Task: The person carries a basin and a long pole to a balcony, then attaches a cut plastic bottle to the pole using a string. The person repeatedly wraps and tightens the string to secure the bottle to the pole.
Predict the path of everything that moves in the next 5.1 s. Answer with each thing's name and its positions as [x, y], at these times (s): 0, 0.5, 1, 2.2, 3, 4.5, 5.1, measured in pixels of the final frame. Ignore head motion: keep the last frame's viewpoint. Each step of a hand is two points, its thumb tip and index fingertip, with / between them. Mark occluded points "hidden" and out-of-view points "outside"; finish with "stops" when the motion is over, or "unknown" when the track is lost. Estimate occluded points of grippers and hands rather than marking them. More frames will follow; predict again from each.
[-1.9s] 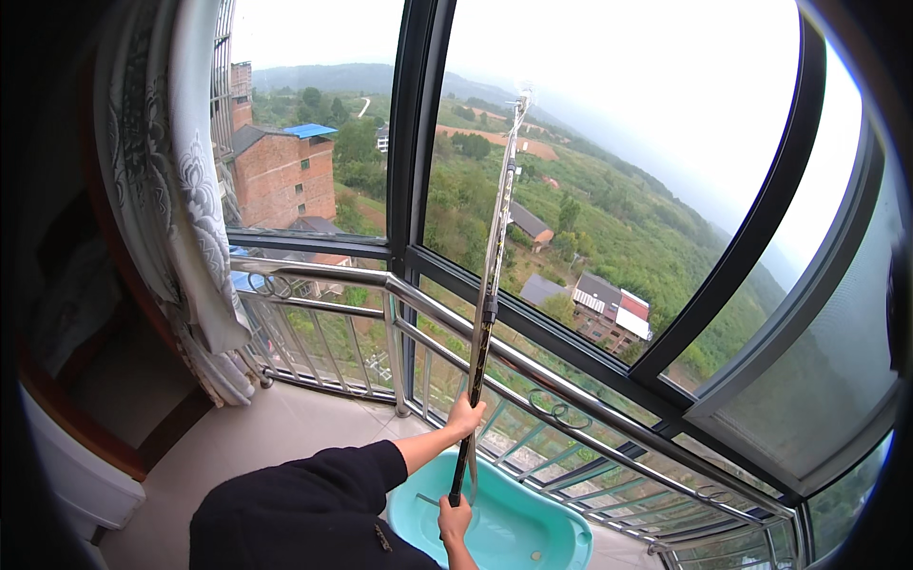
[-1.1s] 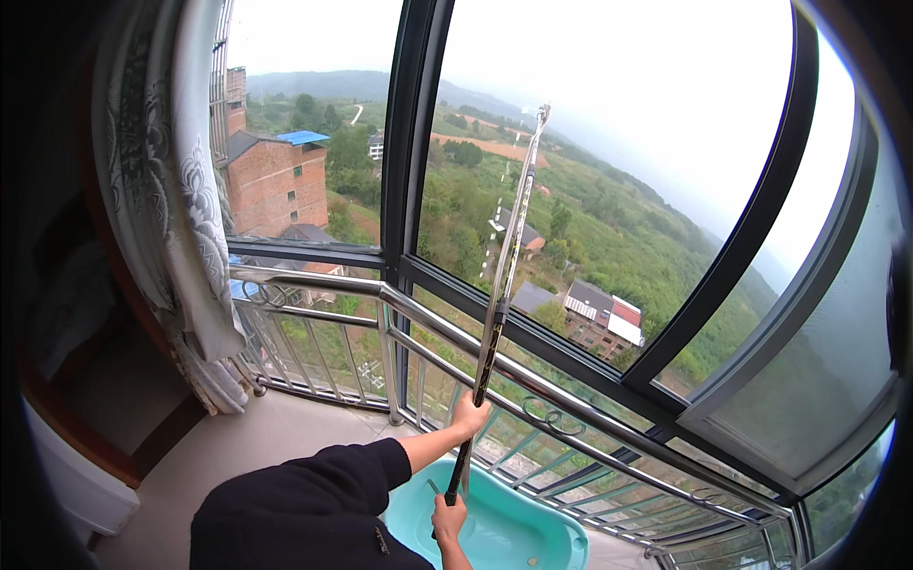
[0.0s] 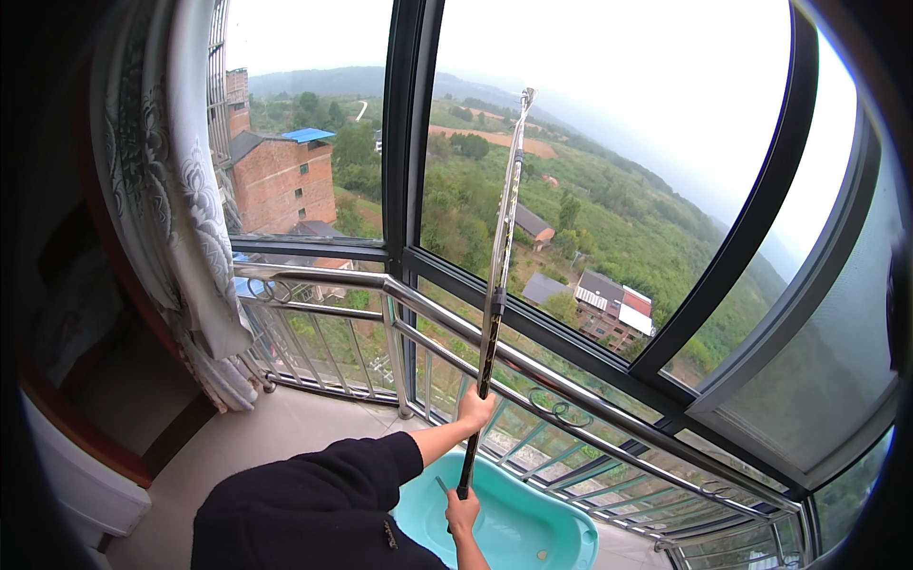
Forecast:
long black telescopic pole: [496, 309] [497, 308] [496, 308] [548, 328] [548, 331] [545, 333] [542, 340]
cut clear plastic bottle: [528, 91] [531, 94] [529, 97] [588, 108] [599, 106] [601, 107] [602, 116]
translucent flexible hose: [486, 335] [487, 330] [486, 330] [523, 328] [528, 333] [527, 329] [519, 342]
left hand: [491, 393]/[483, 395] [491, 392]/[484, 394] [492, 392]/[484, 395] [534, 413]/[524, 410] [528, 415]/[505, 398] [523, 419]/[512, 407] [526, 410]/[509, 392]

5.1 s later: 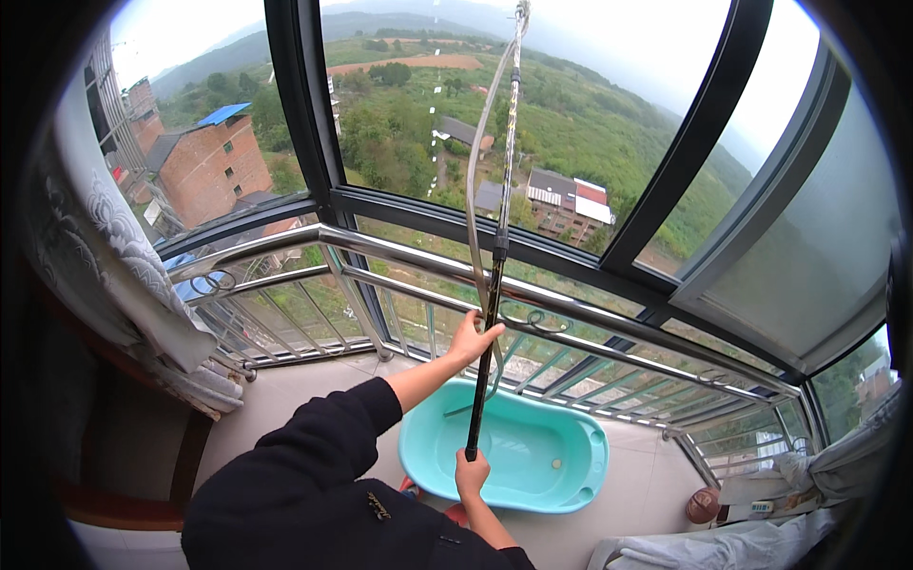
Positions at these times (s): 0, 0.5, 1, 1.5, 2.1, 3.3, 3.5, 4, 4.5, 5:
long black telescopic pole: [499, 249] [505, 293] [507, 264] [526, 301] [526, 324] [555, 374] [566, 380] [576, 393] [571, 410] [555, 417]
cut clear plastic bottle: [521, 7] [519, 11] [518, 16] [517, 21] [509, 92] [508, 212] [541, 215] [541, 213] [546, 213] [537, 223]
thin dark string: hidden hidden hidden [534, 77] [540, 173] [531, 298] [541, 304] [558, 325] [560, 339] [554, 347]
translucent flexible hose: [475, 256] [465, 275] [439, 274] [488, 311] [503, 365] [568, 407] [575, 426] [586, 434] [589, 440] [581, 418]
left hand: [501, 327]/[478, 311] [482, 265]/[458, 247] [528, 338]/[513, 328] [516, 492]/[500, 470] [495, 217]/[508, 206] [531, 275]/[526, 274] [501, 212]/[516, 251] [582, 232]/[580, 235] [587, 238]/[588, 238] [575, 298]/[582, 276]
right hand: [461, 449]/[463, 457] [481, 495]/[486, 505] [487, 535]/[509, 519] [502, 384]/[511, 384] [486, 486]/[495, 488] [604, 332]/[590, 319] [601, 341]/[595, 330] [633, 358]/[614, 364] [637, 364]/[618, 387] [629, 357]/[628, 335]

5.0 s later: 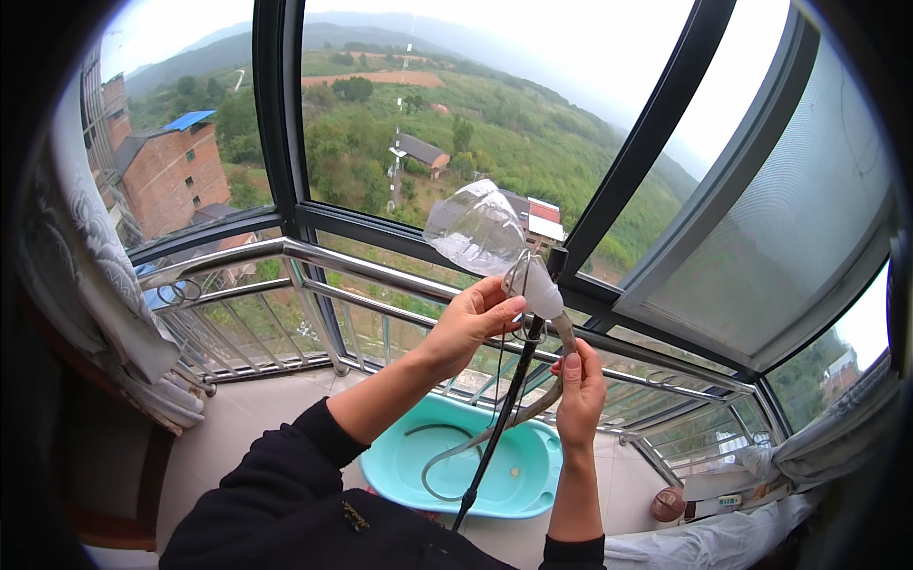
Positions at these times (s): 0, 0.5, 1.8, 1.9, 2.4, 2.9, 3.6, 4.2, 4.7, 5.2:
long black telescopic pole: [506, 409] [515, 393] [504, 435] [501, 436] [497, 441] [502, 410] [510, 398] [507, 408] [515, 417] [496, 401]
cut clear plastic bottle: [485, 238] [489, 244] [505, 249] [502, 247] [497, 249] [470, 236] [462, 237] [461, 243] [475, 253] [463, 255]
thin dark string: [502, 346] [516, 344] [535, 360] [532, 361] [531, 349] [513, 386] [487, 377] [523, 441] [504, 360] [483, 396]
translucent flexible hose: [531, 410] [482, 434] [484, 439] [481, 441] [477, 445] [522, 417] [550, 397] [528, 430] [532, 432] [526, 393]
left hand: [519, 301]/[526, 283] [514, 294]/[531, 287] [531, 341]/[536, 316] [531, 338]/[535, 315] [548, 366]/[536, 309] [517, 311]/[530, 317] [518, 317]/[531, 321] [528, 317]/[527, 332] [536, 327]/[534, 351] [516, 351]/[514, 316]
right hand: [571, 354]/[570, 336] [510, 390]/[524, 374] [522, 388]/[521, 389] [520, 389]/[519, 389] [513, 391]/[513, 389] [536, 422]/[533, 410] [503, 411]/[527, 385] [545, 417]/[544, 419] [510, 365]/[507, 371] [474, 427]/[508, 401]

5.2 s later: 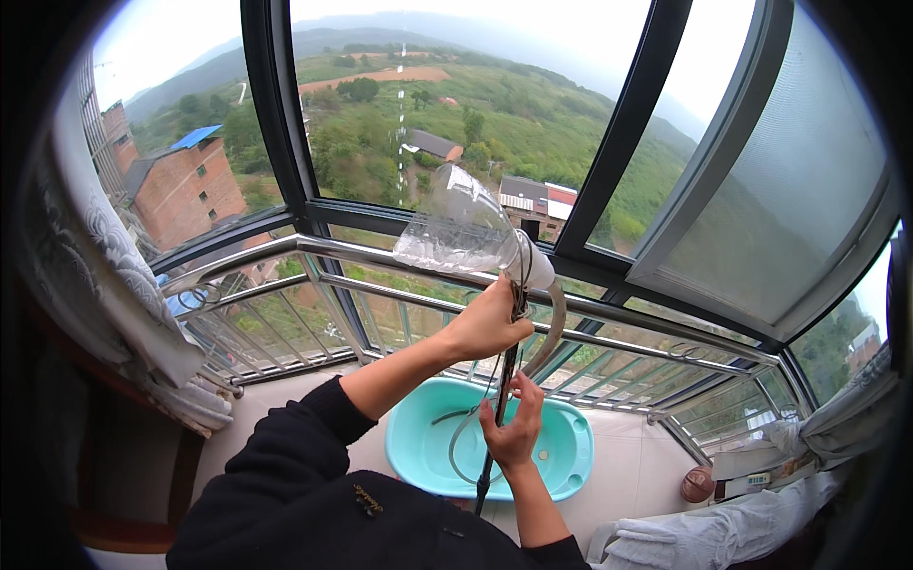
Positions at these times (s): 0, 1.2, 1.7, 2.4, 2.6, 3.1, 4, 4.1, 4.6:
long black telescopic pole: [506, 373] [520, 342] [511, 361] [500, 378] [491, 381] [498, 394] [481, 374] [481, 373] [479, 383]
cut clear plastic bottle: [464, 231] [525, 222] [533, 228] [558, 255] [545, 258] [583, 266] [538, 271] [538, 272] [541, 280]
thin dark string: [495, 370] [560, 341] [559, 353] [547, 363] [575, 368] [667, 225] [532, 342] [541, 360] [567, 370]
translucent flexible hose: [536, 363] [485, 385] [465, 397] [448, 397] [440, 399] [409, 448] [413, 432] [413, 432] [423, 403]
left hand: [522, 321]/[519, 288] [536, 440]/[531, 424] [559, 314]/[532, 255] [545, 297]/[512, 256] [539, 293]/[503, 253] [547, 306]/[510, 272] [511, 294]/[485, 267] [511, 294]/[485, 272] [504, 309]/[500, 270]
right hand: [488, 402]/[520, 374] [512, 365]/[516, 348] [500, 377]/[504, 353] [511, 411]/[507, 413] [570, 399]/[571, 400] [690, 231]/[702, 232] [560, 394]/[568, 395] [559, 410]/[566, 413] [592, 421]/[593, 426]

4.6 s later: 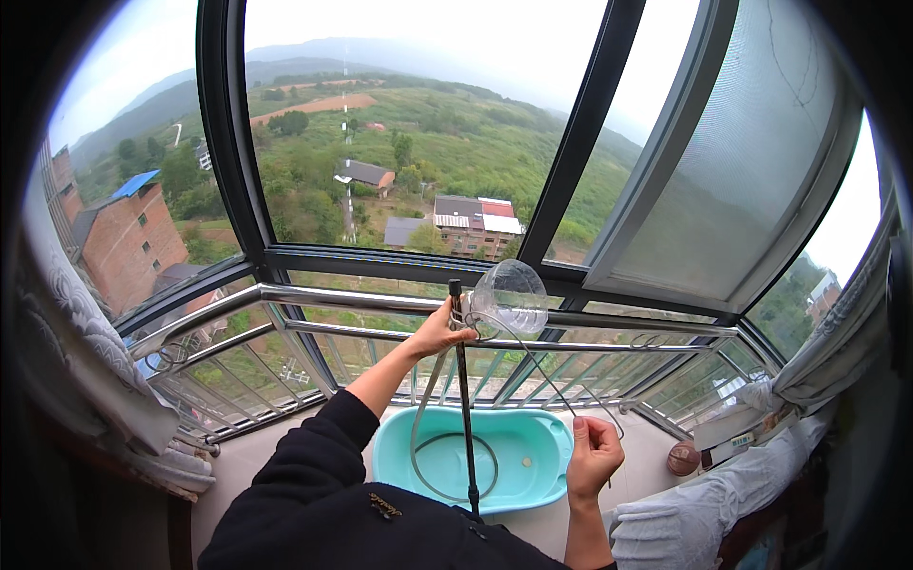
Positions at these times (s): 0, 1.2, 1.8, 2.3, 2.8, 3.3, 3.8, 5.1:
long black telescopic pole: [465, 406] [470, 416] [478, 413] [461, 406] [476, 395] [478, 403] [487, 427] [484, 416]
cut clear plastic bottle: [506, 301] [517, 310] [533, 318] [504, 298] [518, 289] [513, 282] [507, 286] [516, 295]
thin dark string: [549, 379] [564, 378] [529, 375] [496, 384] [496, 406] [471, 425] [458, 441] [556, 372]
translucent flexible hose: [415, 435] [411, 449] [423, 450] [413, 458] [412, 450] [413, 443] [421, 446] [455, 442]
left hand: [477, 333]/[466, 297] [471, 313]/[479, 329] [479, 317]/[489, 332] [465, 309]/[470, 323] [481, 303]/[473, 319] [483, 297]/[473, 314] [483, 310]/[471, 323] [477, 345]/[477, 339]
right hand: [582, 420]/[583, 423] [571, 420]/[564, 417] [508, 394]/[500, 407] [482, 419]/[481, 415] [452, 444]/[487, 434] [450, 458]/[444, 461] [450, 519]/[454, 508] [593, 409]/[592, 412]

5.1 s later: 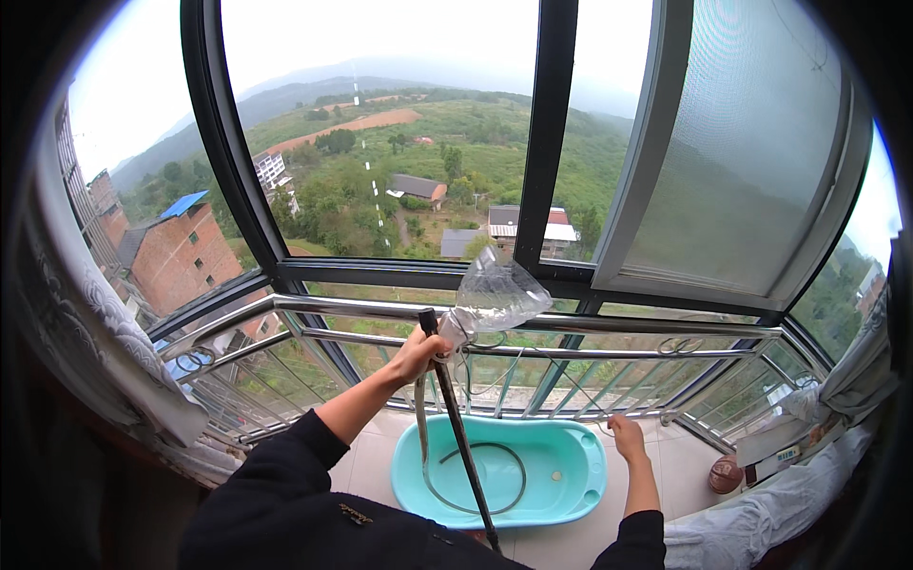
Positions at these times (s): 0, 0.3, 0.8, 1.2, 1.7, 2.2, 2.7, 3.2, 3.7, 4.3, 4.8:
long black telescopic pole: [456, 425] [441, 417] [443, 427] [440, 435] [444, 437] [452, 437] [458, 440] [453, 443] [467, 439] [458, 438] [456, 429]
cut clear plastic bottle: [495, 296] [477, 300] [485, 313] [483, 327] [493, 333] [501, 322] [481, 305] [483, 302] [475, 287] [458, 268] [468, 276]
thin dark string: [573, 382] [544, 385] [571, 397] [539, 399] [565, 388] [573, 373] [564, 347] [553, 374] [575, 367] [574, 324] [619, 339]
translucent flexible hose: [424, 449] [414, 444] [416, 454] [400, 455] [389, 462] [396, 462] [430, 475] [400, 502] [436, 476] [441, 483] [422, 466]
left hand: [450, 350]/[455, 344] [432, 342]/[445, 325] [429, 358]/[446, 347] [428, 366]/[444, 351] [442, 367]/[451, 352] [423, 351]/[465, 357] [426, 349]/[478, 359] [481, 392]/[456, 356] [478, 397]/[473, 370] [471, 383]/[469, 369] [446, 368]/[473, 366]
right hand: [612, 423]/[611, 426] [564, 443]/[560, 447] [471, 380]/[477, 361] [437, 397]/[440, 389] [458, 384]/[460, 385] [468, 381]/[469, 371] [453, 350]/[473, 318] [443, 342]/[484, 314] [448, 329]/[497, 298] [439, 310]/[475, 293] [441, 319]/[465, 302]

